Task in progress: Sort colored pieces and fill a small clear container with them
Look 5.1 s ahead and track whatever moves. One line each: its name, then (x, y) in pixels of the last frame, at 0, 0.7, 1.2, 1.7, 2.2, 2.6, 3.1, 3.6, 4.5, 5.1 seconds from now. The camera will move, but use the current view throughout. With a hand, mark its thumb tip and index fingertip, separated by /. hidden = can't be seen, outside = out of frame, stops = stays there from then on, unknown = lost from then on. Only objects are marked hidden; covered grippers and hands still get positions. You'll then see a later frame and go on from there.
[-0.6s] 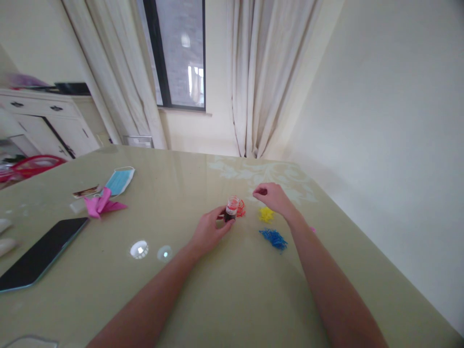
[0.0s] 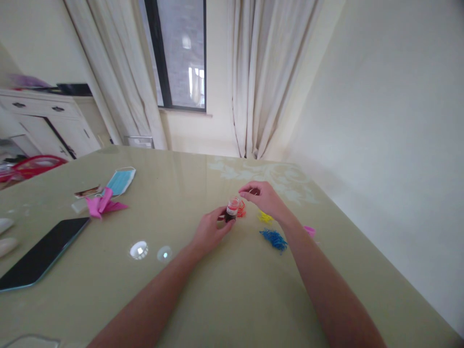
small clear container: (231, 210) (229, 210) (231, 212) (231, 213) (231, 212) (229, 210) (257, 212) (259, 216) (252, 219) (251, 220)
bunch of orange pieces: (241, 209) (239, 206) (235, 203) (234, 206) (234, 206) (229, 204) hidden hidden hidden hidden
bunch of orange pieces: hidden hidden hidden hidden (240, 207) (240, 207) (240, 207) (244, 206) (245, 198) (262, 210)
left hand: (235, 221)/(235, 213) (233, 220)/(232, 211) (232, 220)/(232, 210) (231, 221)/(231, 209) (232, 220)/(231, 209) (234, 219)/(232, 211) (237, 235)/(237, 217) (239, 211)/(239, 202) (242, 196)/(241, 199) (253, 207)/(256, 213)
right hand: (240, 196)/(238, 196) (244, 208)/(241, 209) (241, 199)/(240, 203) (243, 203)/(240, 208) (243, 195)/(242, 196) (241, 209)/(241, 203) (260, 205)/(264, 197) (263, 206)/(266, 198) (254, 212)/(257, 203) (252, 213)/(254, 207)

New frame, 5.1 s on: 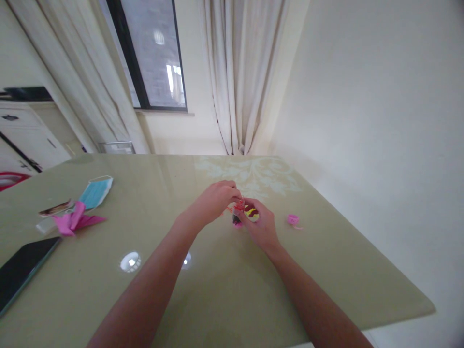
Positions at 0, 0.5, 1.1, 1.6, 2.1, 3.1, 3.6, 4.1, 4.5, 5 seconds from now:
left hand: (238, 202)/(242, 208) (241, 193)/(246, 198) (236, 195)/(240, 201) (243, 207)/(239, 215) (239, 192)/(236, 206) (212, 214)/(215, 213) (230, 188)/(230, 192) (240, 195)/(244, 198) (222, 213)/(226, 206) (225, 196)/(225, 200)
right hand: (237, 209)/(240, 202) (238, 209)/(240, 202) (238, 209)/(240, 201) (238, 210)/(238, 202) (237, 210)/(239, 202) (245, 203)/(247, 197) (240, 205)/(243, 199) (240, 206)/(243, 200) (246, 201)/(249, 195) (243, 204)/(246, 198)

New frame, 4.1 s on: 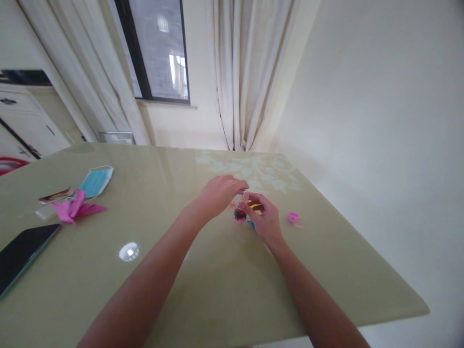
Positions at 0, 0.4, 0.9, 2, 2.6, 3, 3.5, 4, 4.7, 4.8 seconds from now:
left hand: (242, 190)/(246, 194) (222, 208)/(226, 201) (226, 191)/(226, 195) (235, 195)/(240, 200) (239, 193)/(243, 198) (238, 182)/(244, 185) (237, 207)/(243, 208) (236, 189)/(237, 191) (241, 191)/(249, 197) (241, 190)/(250, 195)
right hand: (241, 202)/(244, 196) (248, 197)/(251, 191) (245, 200)/(248, 194) (242, 203)/(244, 196) (241, 204)/(243, 197) (245, 201)/(248, 194) (253, 196)/(257, 190) (249, 198)/(252, 193) (245, 202)/(248, 195) (245, 202)/(248, 195)

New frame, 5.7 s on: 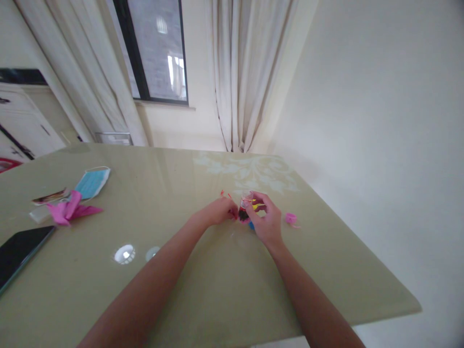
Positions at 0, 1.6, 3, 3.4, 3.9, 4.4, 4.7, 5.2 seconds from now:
left hand: (232, 217)/(238, 221) (225, 204)/(232, 205) (223, 197)/(226, 200) (219, 194)/(223, 196) (241, 191)/(245, 195) (230, 193)/(241, 200) (229, 194)/(242, 200) (227, 199)/(239, 205)

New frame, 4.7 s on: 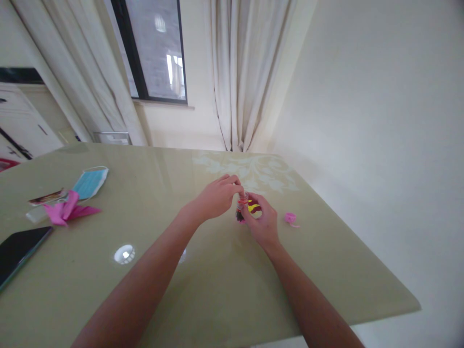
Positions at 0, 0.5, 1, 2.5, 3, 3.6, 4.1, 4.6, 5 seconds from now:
small clear container: (241, 211) (239, 211) (240, 211) (232, 216) (230, 215) stops
bunch of blue pieces: hidden hidden hidden (257, 225) (261, 215) (237, 200) (235, 204) stops
left hand: (228, 194)/(242, 199) (226, 198)/(239, 205) (225, 197)/(240, 203) (236, 225)/(234, 212) (234, 224)/(233, 211) (234, 223)/(234, 209) (232, 221)/(232, 206) stops
right hand: (243, 204)/(245, 195) (242, 205)/(243, 196) (242, 206)/(244, 196) (260, 229)/(256, 223) (266, 216)/(261, 215) (242, 200)/(237, 199) (238, 197)/(237, 199) (241, 197)/(235, 200) (245, 198)/(234, 198)

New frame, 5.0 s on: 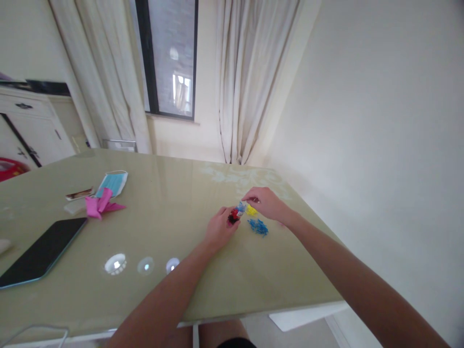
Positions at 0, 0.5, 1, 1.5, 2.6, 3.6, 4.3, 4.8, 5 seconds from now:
bunch of blue pieces: (258, 226) (258, 226) (258, 226) (256, 226) (242, 194) (238, 204) stops
right hand: (248, 200)/(240, 201) (250, 202)/(241, 202) (260, 229)/(260, 221) (263, 229)/(258, 229) (243, 194)/(240, 192) (240, 201)/(243, 208) (254, 210)/(253, 208) (255, 233)/(251, 221) (253, 232)/(249, 221)

